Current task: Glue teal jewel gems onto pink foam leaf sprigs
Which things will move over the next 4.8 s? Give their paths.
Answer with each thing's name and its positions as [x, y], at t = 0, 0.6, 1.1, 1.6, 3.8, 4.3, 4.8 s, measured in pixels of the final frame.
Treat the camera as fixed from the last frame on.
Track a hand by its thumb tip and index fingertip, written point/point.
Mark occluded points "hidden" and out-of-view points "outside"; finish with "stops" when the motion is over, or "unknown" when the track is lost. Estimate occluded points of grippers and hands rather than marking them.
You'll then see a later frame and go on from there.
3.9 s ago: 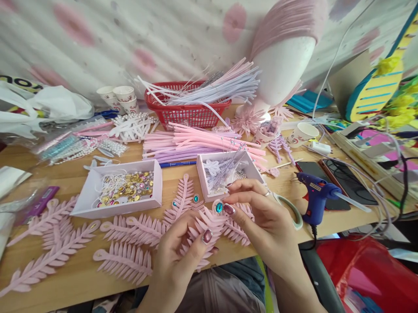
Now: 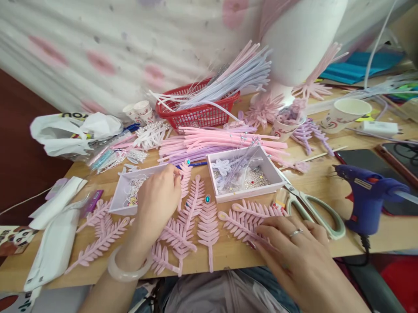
pink leaf sprig with teal gem: [184, 180] [183, 184] [186, 179] [186, 185] [199, 219] [201, 221] [201, 222]
plain pink leaf sprig: [244, 229] [244, 229] [244, 229] [240, 231] [187, 178] stops
blue hot glue gun: [369, 191] [369, 191] [369, 191] [369, 191] [369, 191] [386, 195] [339, 216]
left hand: [174, 177]/[177, 176] [168, 178]/[172, 179] [181, 172]/[181, 172] [176, 172]/[176, 176] [205, 216]/[201, 206] [206, 215]/[206, 208] [206, 219]/[206, 222]
right hand: [260, 238]/[255, 236] [254, 242]/[246, 235] [251, 240]/[247, 238] [251, 239]/[246, 236] unknown

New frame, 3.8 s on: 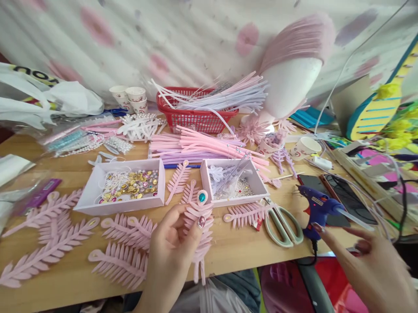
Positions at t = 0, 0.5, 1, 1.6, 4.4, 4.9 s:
blue hot glue gun: [320, 207] [332, 210] [313, 225] [267, 260] hidden hidden
left hand: [207, 219]/[198, 209] [206, 218]/[202, 211] [205, 222]/[201, 226] [204, 222]/[204, 228] [135, 190]/[142, 196] [136, 190]/[139, 194]

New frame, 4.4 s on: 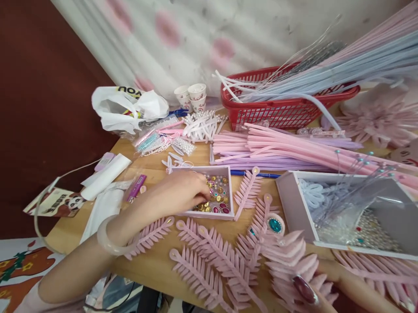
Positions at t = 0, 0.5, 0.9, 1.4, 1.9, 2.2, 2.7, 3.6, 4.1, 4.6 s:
pink leaf sprig with teal gem: hidden hidden hidden [325, 304] [319, 305] [316, 305] [321, 300] [319, 304] [312, 296] [356, 218]
small gold gem: hidden hidden [214, 187] [310, 287] [310, 281] hidden hidden hidden hidden hidden
left hand: [202, 197]/[208, 205] [202, 196]/[205, 202] [207, 189]/[210, 196] [274, 269]/[309, 297] [272, 259]/[294, 287] [277, 259]/[275, 267] [295, 274]/[303, 270] [301, 272]/[303, 288] [299, 270]/[299, 282] [285, 280]/[277, 260]

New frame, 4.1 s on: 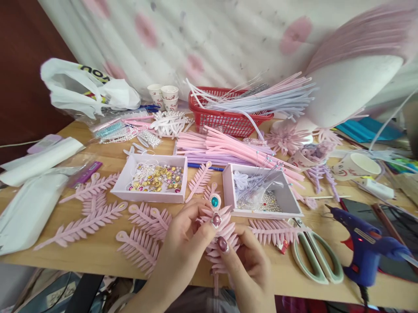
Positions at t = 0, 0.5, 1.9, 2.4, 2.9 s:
pink leaf sprig with teal gem: [219, 233] [252, 186] stops
pink leaf sprig with teal gem: hidden [216, 239] [223, 241] [215, 227] [219, 231]
blue hot glue gun: [366, 240] [366, 240] [366, 240] [402, 253] hidden
left hand: [216, 219]/[215, 227] [208, 231]/[208, 221] [213, 232]/[212, 226] [219, 226]/[205, 210] [227, 230]/[211, 227]
right hand: [223, 237]/[220, 234] [254, 191]/[261, 216] unknown

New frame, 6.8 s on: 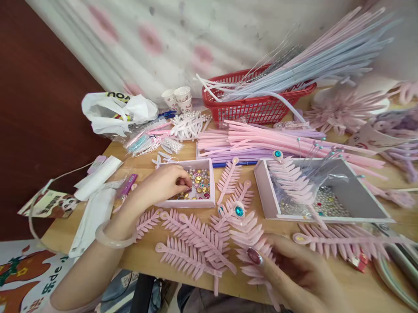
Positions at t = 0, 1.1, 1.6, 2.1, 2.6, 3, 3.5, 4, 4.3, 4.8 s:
pink leaf sprig with teal gem: [251, 243] [254, 234] [260, 238] [264, 241] [266, 243] [267, 245] [264, 247] [266, 246] stops
small gold gem: hidden [199, 187] [246, 234] hidden hidden hidden [256, 236] hidden hidden hidden
left hand: [185, 186]/[189, 190] [195, 195]/[197, 186] [226, 230]/[248, 244] [237, 224]/[257, 238] [239, 225]/[253, 236] [242, 229]/[252, 238] [232, 227]/[246, 236] [243, 247]/[252, 239] [262, 283]/[259, 245] [257, 283]/[257, 242]
right hand: [244, 253]/[239, 258] [259, 244]/[246, 226] [261, 251]/[253, 232] [268, 253]/[252, 235] [272, 256]/[250, 233] [269, 258]/[251, 236] [263, 257]/[252, 236] [268, 258]/[253, 238] [267, 262]/[260, 242] [268, 264]/[259, 239]

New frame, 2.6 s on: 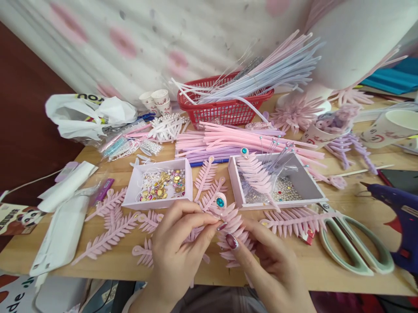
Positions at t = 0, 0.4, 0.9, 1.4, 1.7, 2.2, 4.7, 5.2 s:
pink leaf sprig with teal gem: [232, 230] [233, 230] [231, 233] [233, 232] [233, 232] [234, 232] [274, 172] [274, 172]
left hand: [207, 216]/[216, 223] [208, 219]/[216, 225] [199, 218]/[210, 224] [205, 232]/[213, 225] [218, 260]/[221, 230] [212, 260]/[218, 228] [154, 201]/[163, 193] [159, 183]/[172, 189]
right hand: [232, 238]/[220, 223] [230, 240]/[220, 225] [228, 242]/[220, 225] [231, 241]/[221, 226] [231, 245]/[225, 228] [232, 247]/[225, 226] [301, 237]/[272, 227] [304, 236]/[281, 219]

